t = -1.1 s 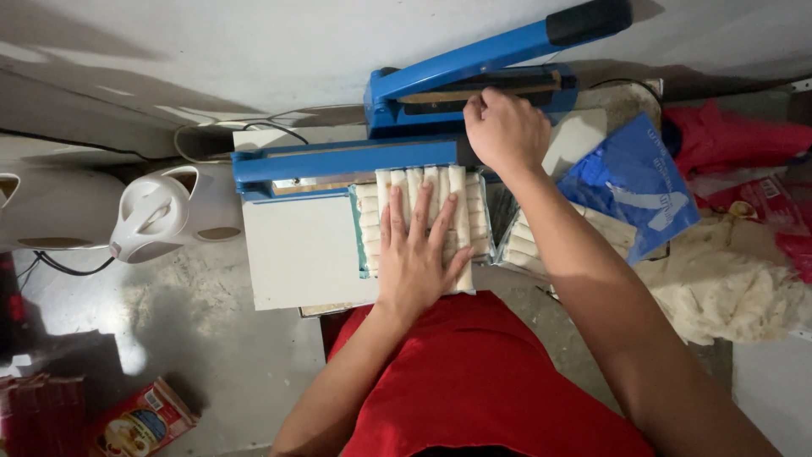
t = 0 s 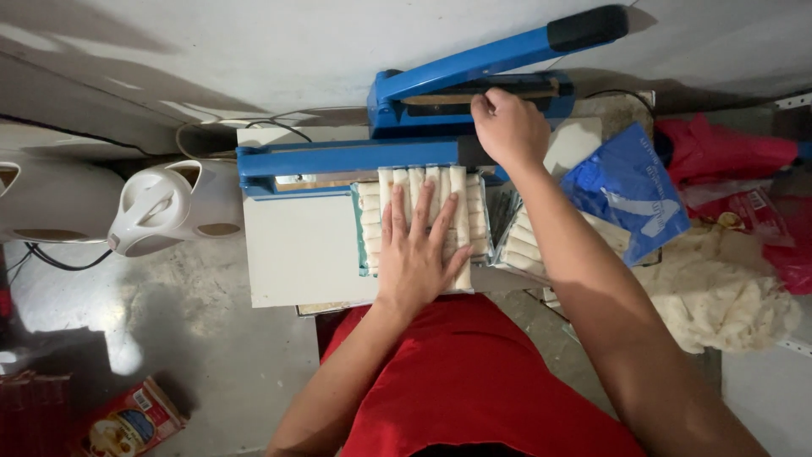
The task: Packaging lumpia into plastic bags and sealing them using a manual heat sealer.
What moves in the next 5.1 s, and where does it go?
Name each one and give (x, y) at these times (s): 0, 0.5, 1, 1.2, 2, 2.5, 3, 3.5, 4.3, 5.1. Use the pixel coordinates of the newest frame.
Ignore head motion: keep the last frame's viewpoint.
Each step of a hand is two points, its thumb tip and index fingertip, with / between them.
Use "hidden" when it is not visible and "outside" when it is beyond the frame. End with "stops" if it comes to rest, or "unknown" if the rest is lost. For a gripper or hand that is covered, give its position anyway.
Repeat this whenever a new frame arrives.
clear plastic bag of lumpia: (426, 228) (425, 226) (426, 234) (426, 235) (421, 244) (455, 348) (473, 370) (472, 356) (475, 337) (440, 295)
blue heat sealer with black-grip lever: (377, 163) (377, 158) (376, 173) (376, 177) (381, 187) stops
left hand: (475, 249)/(456, 194) (473, 267)/(453, 208) (437, 297)/(453, 238) (437, 295)/(455, 238) (441, 310)/(441, 282) (368, 321)/(336, 276) (370, 318)/(333, 267) (354, 287)/(340, 250) (387, 298)/(397, 280) (432, 301)/(419, 267)
right hand: (477, 100)/(480, 114) (480, 101)/(482, 109) (493, 109)/(483, 106) (500, 120)/(492, 116) (425, 231)/(444, 210) (487, 346)/(495, 275) (509, 383)/(519, 311) (503, 380)/(515, 311) (503, 370)/(519, 300) (457, 308)/(490, 239)

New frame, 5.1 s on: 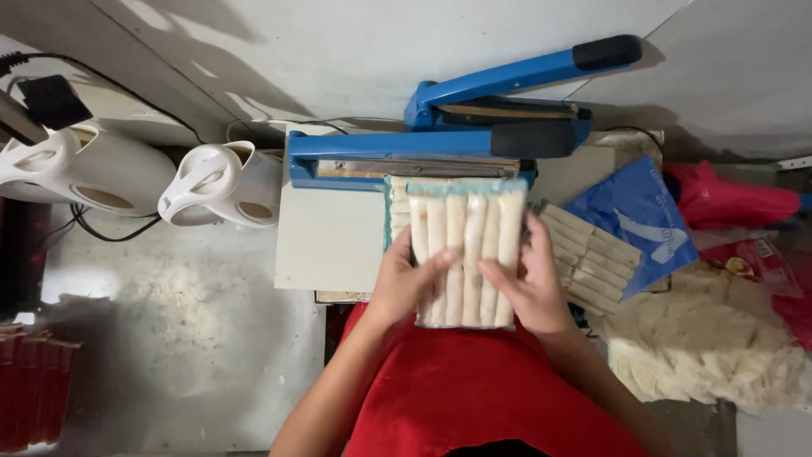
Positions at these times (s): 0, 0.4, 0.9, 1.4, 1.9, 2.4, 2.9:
clear plastic bag of lumpia: (466, 254) (447, 214) (445, 213) (447, 213) (447, 207) (448, 202) (449, 198)
left hand: (460, 250)/(447, 230) (426, 228)/(401, 198) (502, 234)/(478, 173) (496, 233)/(479, 175) (498, 225)/(481, 170) (492, 225)/(483, 165) (501, 219)/(483, 163)
right hand: (481, 264)/(514, 210) (462, 207)/(492, 173) (521, 150)/(515, 144) (504, 102)/(513, 125) (502, 102)/(508, 121) (491, 100)/(499, 130) (498, 101)/(504, 131)

